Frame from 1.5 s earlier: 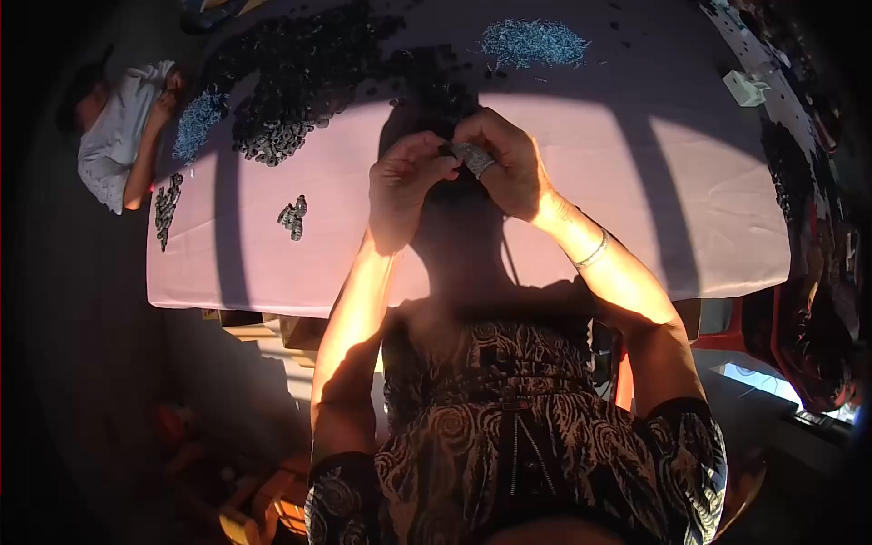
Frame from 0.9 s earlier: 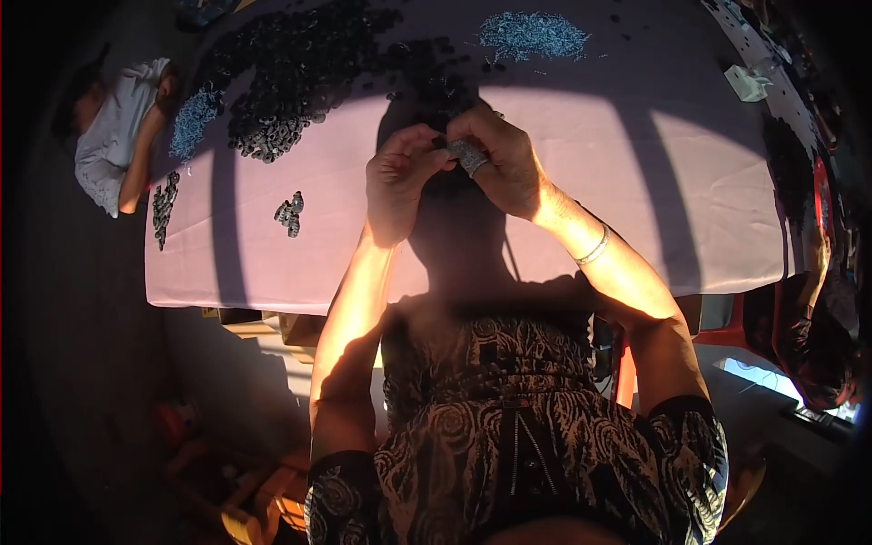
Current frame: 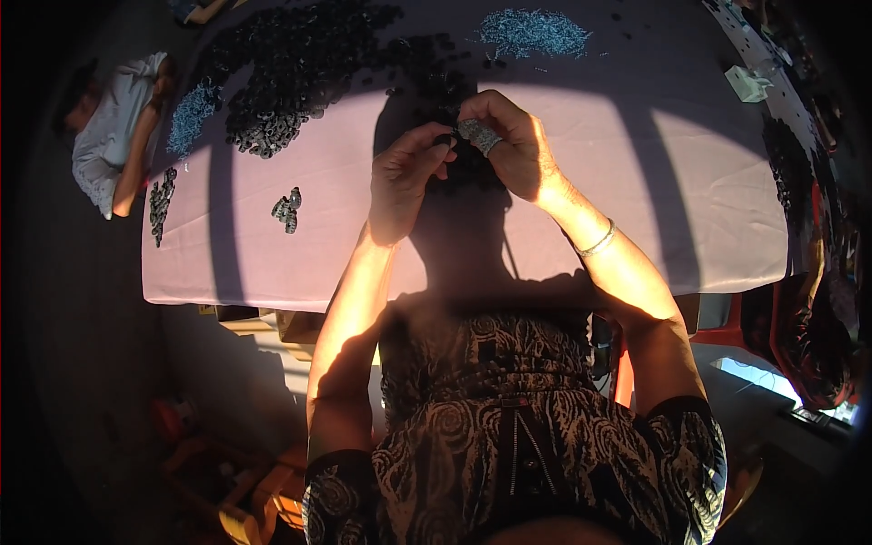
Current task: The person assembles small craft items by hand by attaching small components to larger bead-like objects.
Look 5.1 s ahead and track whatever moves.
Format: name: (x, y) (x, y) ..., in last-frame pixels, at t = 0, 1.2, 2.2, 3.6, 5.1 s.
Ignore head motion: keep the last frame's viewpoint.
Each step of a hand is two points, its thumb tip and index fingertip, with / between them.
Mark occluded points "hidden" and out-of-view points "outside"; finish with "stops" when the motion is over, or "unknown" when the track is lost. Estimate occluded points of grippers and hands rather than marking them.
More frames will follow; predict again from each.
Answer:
small black bead stack: (447, 139) (412, 134) (414, 131) (419, 130) (466, 145)
left hand: (444, 150)/(445, 124) (403, 131)/(404, 122) (415, 135)/(413, 127) (424, 135)/(420, 126) (459, 155)/(464, 141)
right hand: (471, 130)/(464, 119) (481, 158)/(495, 148) (497, 105)/(498, 101) (541, 126)/(539, 118) (492, 138)/(480, 137)

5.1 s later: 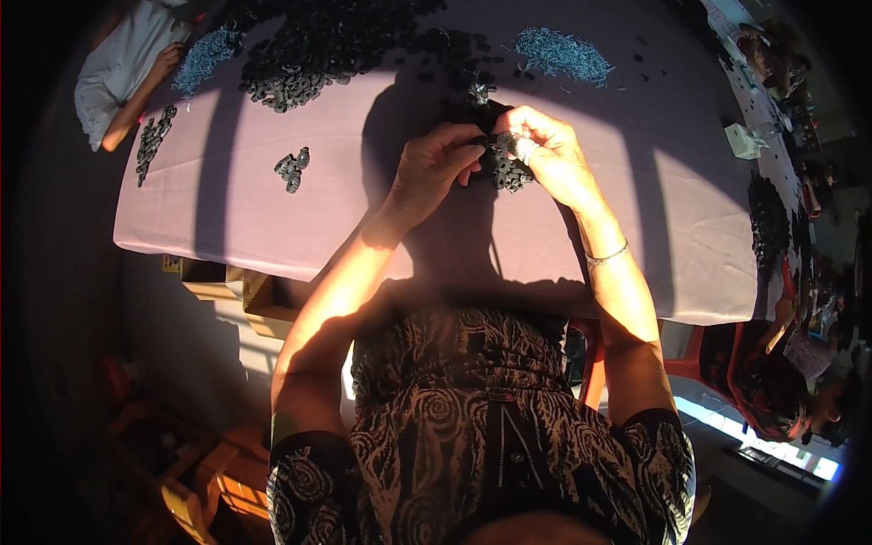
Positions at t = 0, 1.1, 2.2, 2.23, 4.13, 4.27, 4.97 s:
small black bead stack: (486, 142) (475, 147) (486, 149) (486, 149) (452, 143) stops
left hand: (478, 149)/(484, 138) (475, 153)/(478, 141) (482, 156)/(487, 145) (482, 157)/(487, 145) (439, 141)/(448, 132) (437, 140)/(447, 130) (445, 150)/(452, 136)
right hand: (512, 140)/(502, 137) (497, 144)/(487, 136) (509, 150)/(504, 151) (509, 151)/(505, 151) (473, 164)/(467, 143) (470, 158)/(466, 141) (475, 150)/(471, 143)

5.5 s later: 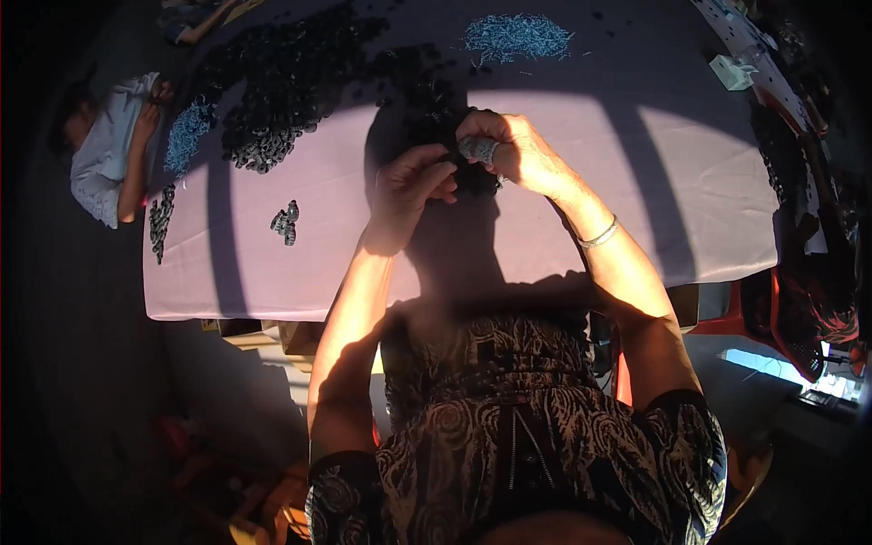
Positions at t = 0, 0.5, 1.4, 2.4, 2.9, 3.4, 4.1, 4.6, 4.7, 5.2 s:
small black bead stack: (451, 157) (447, 161) (451, 162) (438, 154) (473, 161) (477, 174) (321, 214) (307, 209) stops
left hand: (445, 166)/(448, 150) (444, 169)/(448, 154) (451, 171)/(454, 160) (443, 162)/(444, 151) (471, 172)/(471, 154) (479, 185)/(481, 163) (327, 216)/(320, 206) (376, 191)/(370, 176) (406, 193)/(401, 178) (457, 187)/(454, 172)
right hand: (466, 152)/(463, 150) (461, 159)/(458, 154) (467, 159)/(464, 155) (459, 147)/(453, 146) (488, 154)/(468, 189) (481, 169)/(489, 193) (500, 103)/(511, 118) (513, 161)/(522, 157) (513, 168)/(522, 159) (515, 169)/(509, 157)

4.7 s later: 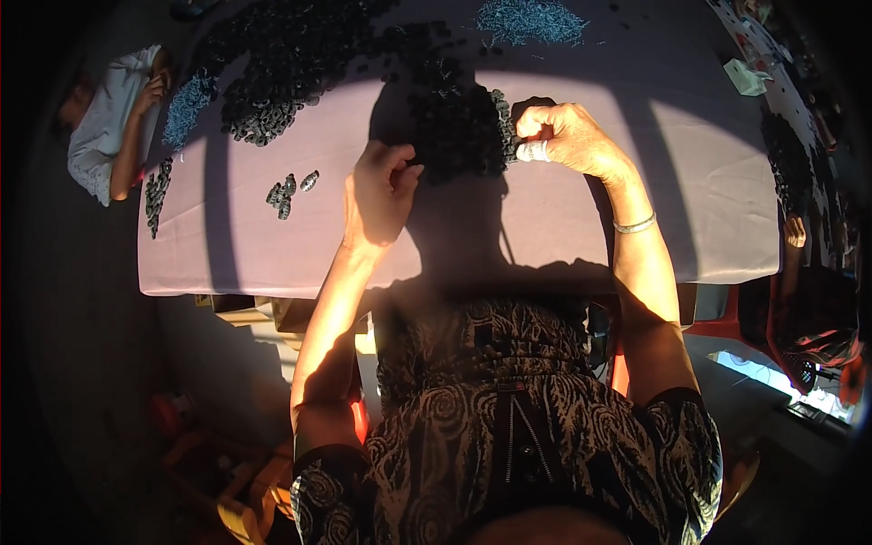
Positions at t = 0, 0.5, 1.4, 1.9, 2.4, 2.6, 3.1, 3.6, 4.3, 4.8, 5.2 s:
small black bead stack: hidden hidden (465, 149) (453, 148) (458, 148) (448, 147) (427, 137) stops
left hand: (412, 168)/(408, 152) (466, 164)/(464, 149) (470, 158)/(460, 135) (445, 147)/(453, 139) (454, 155)/(456, 142) (447, 152)/(447, 140) (427, 144)/(426, 131) (425, 141)/(424, 131) (427, 138)/(424, 131) stops
right hand: (524, 150)/(533, 141) (526, 150)/(520, 138) (480, 168)/(460, 143) (467, 171)/(469, 165) (486, 131)/(481, 129) (539, 95)/(538, 95) (528, 125)/(531, 119) (524, 117)/(522, 112) (504, 109)/(493, 98) (475, 92)/(454, 84) (477, 87)/(471, 83)

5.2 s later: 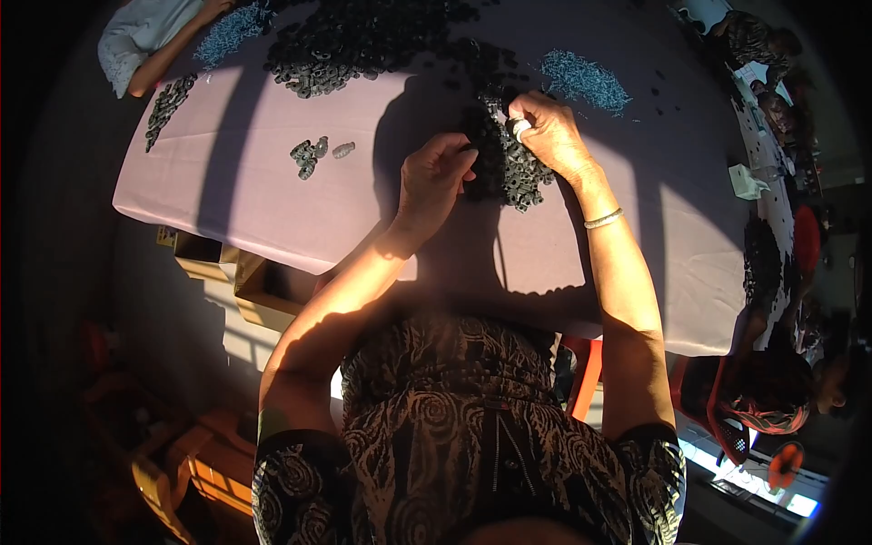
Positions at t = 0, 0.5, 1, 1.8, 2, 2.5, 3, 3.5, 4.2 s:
small black bead stack: (470, 146) (470, 146) (470, 145) (476, 148) (483, 154) (488, 160) (479, 152) stops
right hand: (521, 122)/(518, 117) (524, 120)/(516, 117) (497, 112)/(493, 107) (538, 148)/(531, 149) (523, 155)/(518, 148) (522, 166)/(506, 153) (524, 151)/(516, 130) (574, 170)/(572, 168) (555, 186)/(560, 181)

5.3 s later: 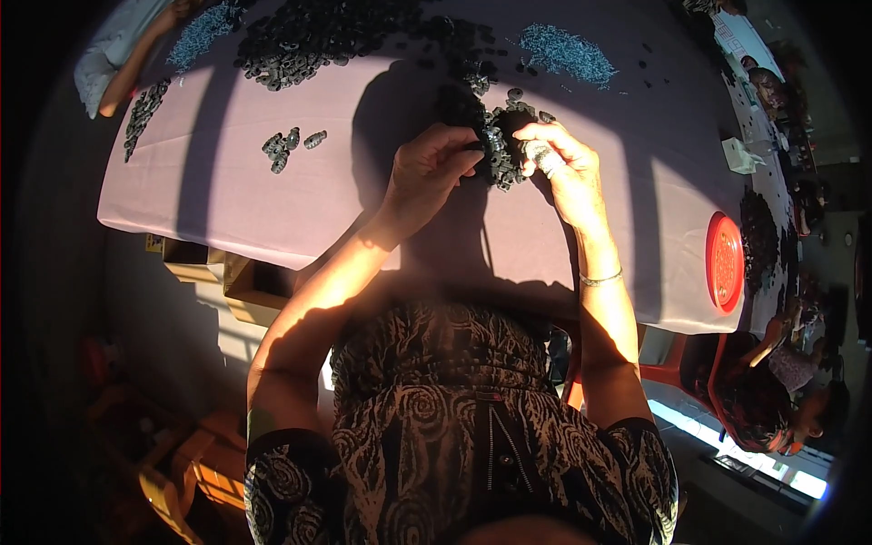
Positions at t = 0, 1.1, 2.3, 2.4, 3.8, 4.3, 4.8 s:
small black bead stack: (476, 146) (488, 154) (485, 150) (484, 151) (493, 155) (490, 157) (483, 150)
left hand: (477, 156)/(479, 141) (488, 164)/(491, 156) (487, 163)/(488, 155) (487, 163)/(488, 154) (497, 163)/(501, 156) (494, 165)/(499, 157) (489, 159)/(491, 154)
right hand: (531, 149)/(521, 136) (506, 151)/(506, 151) (503, 156)/(500, 150) (506, 160)/(501, 150) (515, 158)/(512, 160) (515, 158)/(515, 157) (507, 153)/(506, 151)

